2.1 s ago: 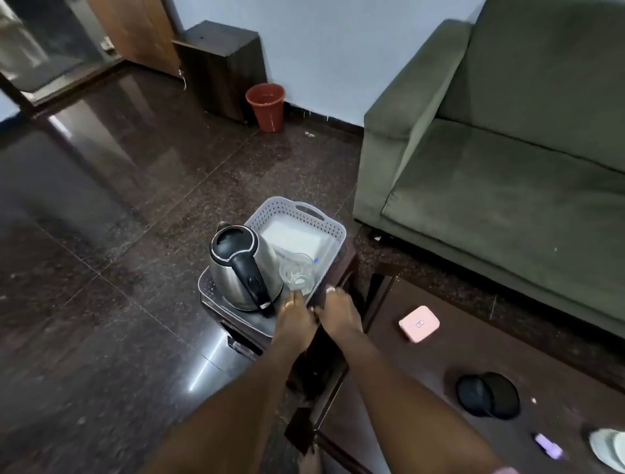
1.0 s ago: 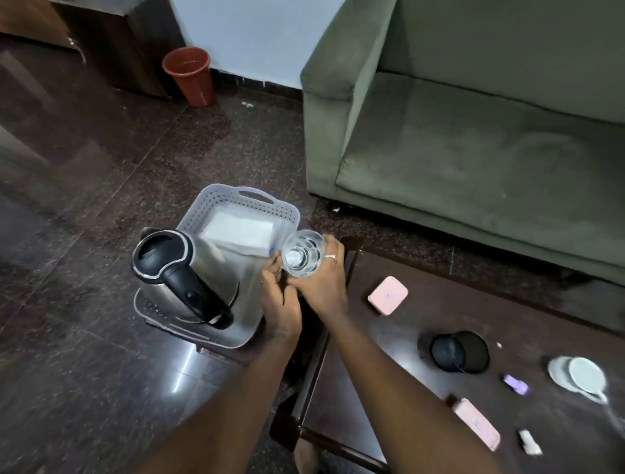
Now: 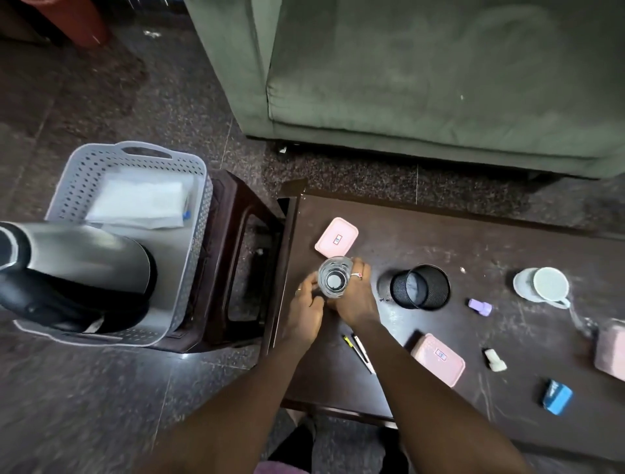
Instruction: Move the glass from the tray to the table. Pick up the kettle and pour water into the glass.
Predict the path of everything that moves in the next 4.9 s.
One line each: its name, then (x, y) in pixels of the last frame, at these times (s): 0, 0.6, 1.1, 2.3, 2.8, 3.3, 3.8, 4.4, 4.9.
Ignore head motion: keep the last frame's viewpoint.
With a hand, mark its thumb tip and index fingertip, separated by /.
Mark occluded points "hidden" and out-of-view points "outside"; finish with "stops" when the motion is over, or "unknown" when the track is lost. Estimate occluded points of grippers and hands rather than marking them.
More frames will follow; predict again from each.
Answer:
steel kettle with black handle: (73, 277) (73, 277) (65, 268) (388, 280) (420, 336) (418, 331) (413, 331) (415, 336) (418, 336)
left hand: (318, 304)/(321, 277) (209, 319)/(213, 293) (75, 363)/(46, 338) (345, 323)/(309, 258) (339, 310)/(319, 257) (339, 301)/(327, 257) stops
right hand: (324, 300)/(348, 259) (211, 275)/(209, 265) (23, 329)/(54, 311) (423, 286)/(442, 292) (423, 317)/(449, 329) (412, 305)/(435, 318) (400, 300)/(423, 314) (398, 302)/(419, 315) (402, 303)/(424, 317)

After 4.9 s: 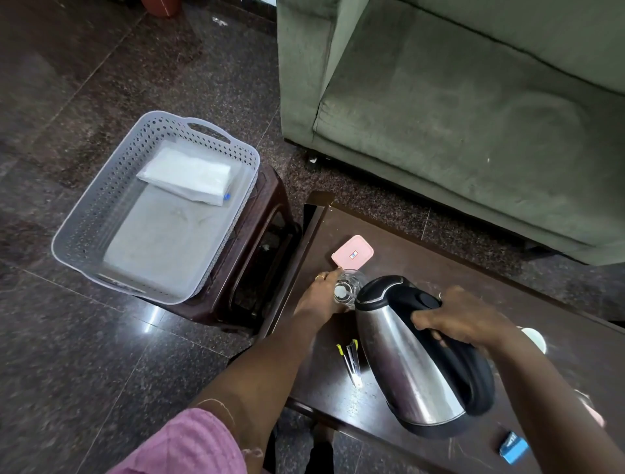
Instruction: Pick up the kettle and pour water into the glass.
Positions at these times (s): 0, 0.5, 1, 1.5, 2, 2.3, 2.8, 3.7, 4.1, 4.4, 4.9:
steel kettle with black handle: (416, 356) (421, 359) (421, 362) (424, 360) (425, 359) (425, 359) (426, 361) stops

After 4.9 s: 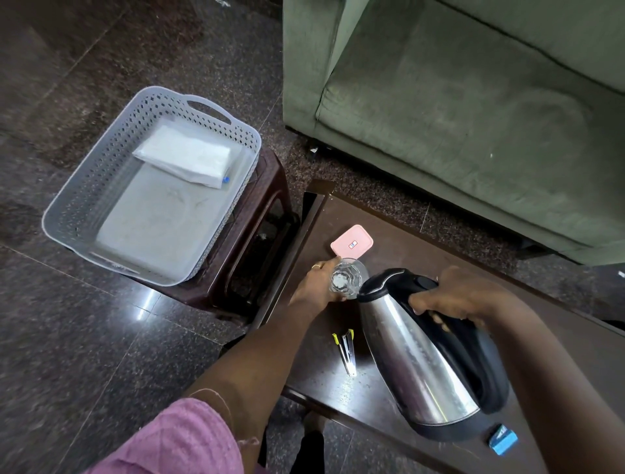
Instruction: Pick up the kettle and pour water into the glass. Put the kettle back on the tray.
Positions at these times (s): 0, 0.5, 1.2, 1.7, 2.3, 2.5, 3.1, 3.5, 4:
steel kettle with black handle: (427, 353) (423, 355) (415, 355) (336, 264) (97, 162) (98, 181) (106, 194) stops
left hand: (344, 301)/(337, 257) (344, 300)/(337, 256) (331, 291)/(323, 254) (209, 233)/(213, 213) (90, 255)/(57, 230) (95, 255)/(68, 231) (98, 253)/(71, 231) (168, 274)/(140, 260) (312, 293)/(301, 265)
right hand: (413, 309)/(427, 319) (409, 308)/(418, 317) (443, 348)/(458, 359) (399, 278)/(414, 280) (137, 197)/(128, 186) (123, 208)/(131, 198) (125, 222)/(143, 216) (182, 234)/(198, 212) (330, 296)/(338, 255)

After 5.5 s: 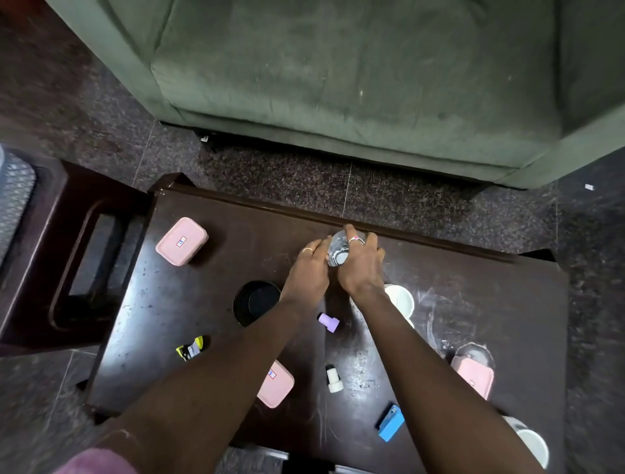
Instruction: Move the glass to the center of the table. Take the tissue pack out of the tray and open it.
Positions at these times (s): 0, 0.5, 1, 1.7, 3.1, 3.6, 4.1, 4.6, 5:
tissue pack with blue zipper: outside outside outside outside outside outside outside outside (26, 196)
left hand: (324, 256)/(328, 234) (317, 255)/(319, 233) (317, 260)/(321, 235) (313, 271)/(313, 244) outside outside outside outside (71, 223)/(82, 212)
right hand: (341, 260)/(348, 224) (338, 262)/(344, 227) (337, 272)/(345, 226) (340, 285)/(373, 239) (89, 215)/(98, 191) outside outside outside (109, 228)/(85, 218)

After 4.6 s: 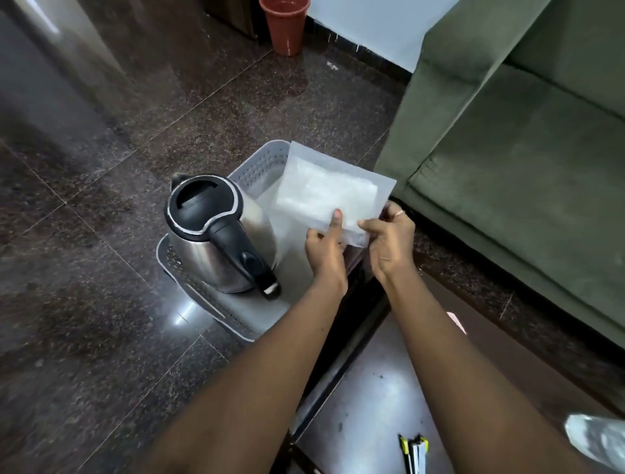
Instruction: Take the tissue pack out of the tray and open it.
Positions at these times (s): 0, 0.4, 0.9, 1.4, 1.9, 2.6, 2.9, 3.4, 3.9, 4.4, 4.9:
tissue pack with blue zipper: (330, 193) (450, 281) (505, 373) (568, 401) (595, 421) (564, 451) (557, 425) (560, 416) (571, 426) (566, 422) (567, 421)
left hand: (337, 212)/(336, 214) (435, 304)/(431, 293) (434, 368)/(414, 345) outside/(602, 441) (611, 438)/(602, 423) (541, 424)/(544, 417) (511, 391)/(519, 391) (539, 389)/(520, 390) (559, 412)/(546, 432) (561, 430)/(556, 419) (543, 393)/(557, 379)
right hand: (357, 224)/(363, 200) (470, 328)/(466, 314) (570, 392)/(583, 406) (599, 420)/(605, 402) (604, 433)/(600, 404) (572, 440)/(573, 427) (605, 440)/(605, 428) outside/(614, 398) outside (589, 425)/outside (578, 442)/(569, 431)

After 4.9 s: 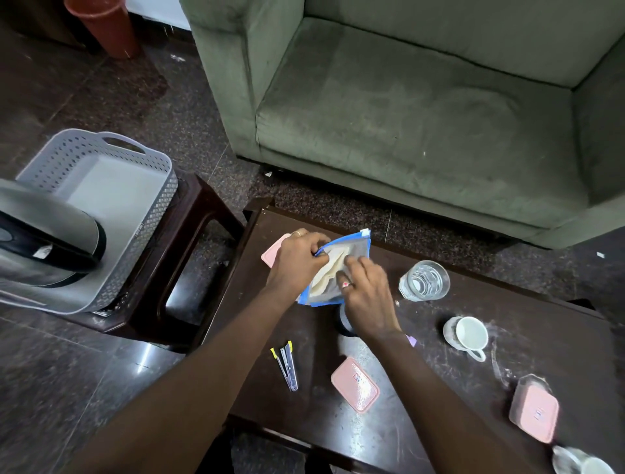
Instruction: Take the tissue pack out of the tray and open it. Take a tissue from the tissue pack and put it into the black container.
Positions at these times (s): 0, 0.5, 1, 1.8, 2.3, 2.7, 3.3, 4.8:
white folded tissue: hidden hidden hidden hidden hidden (369, 212) (385, 286) (358, 313)
left hand: (320, 256)/(329, 242) (314, 258)/(325, 249) (307, 253)/(322, 246) (308, 250)/(321, 243) (315, 249)/(324, 246) (310, 246)/(317, 246) (311, 252)/(315, 244) (314, 258)/(320, 255)
right hand: (346, 280)/(344, 276) (326, 274)/(310, 271) (326, 259)/(317, 258) (326, 267)/(323, 266) (333, 259)/(328, 261) (381, 229)/(379, 221) (400, 280)/(388, 277) (371, 304)/(374, 292)

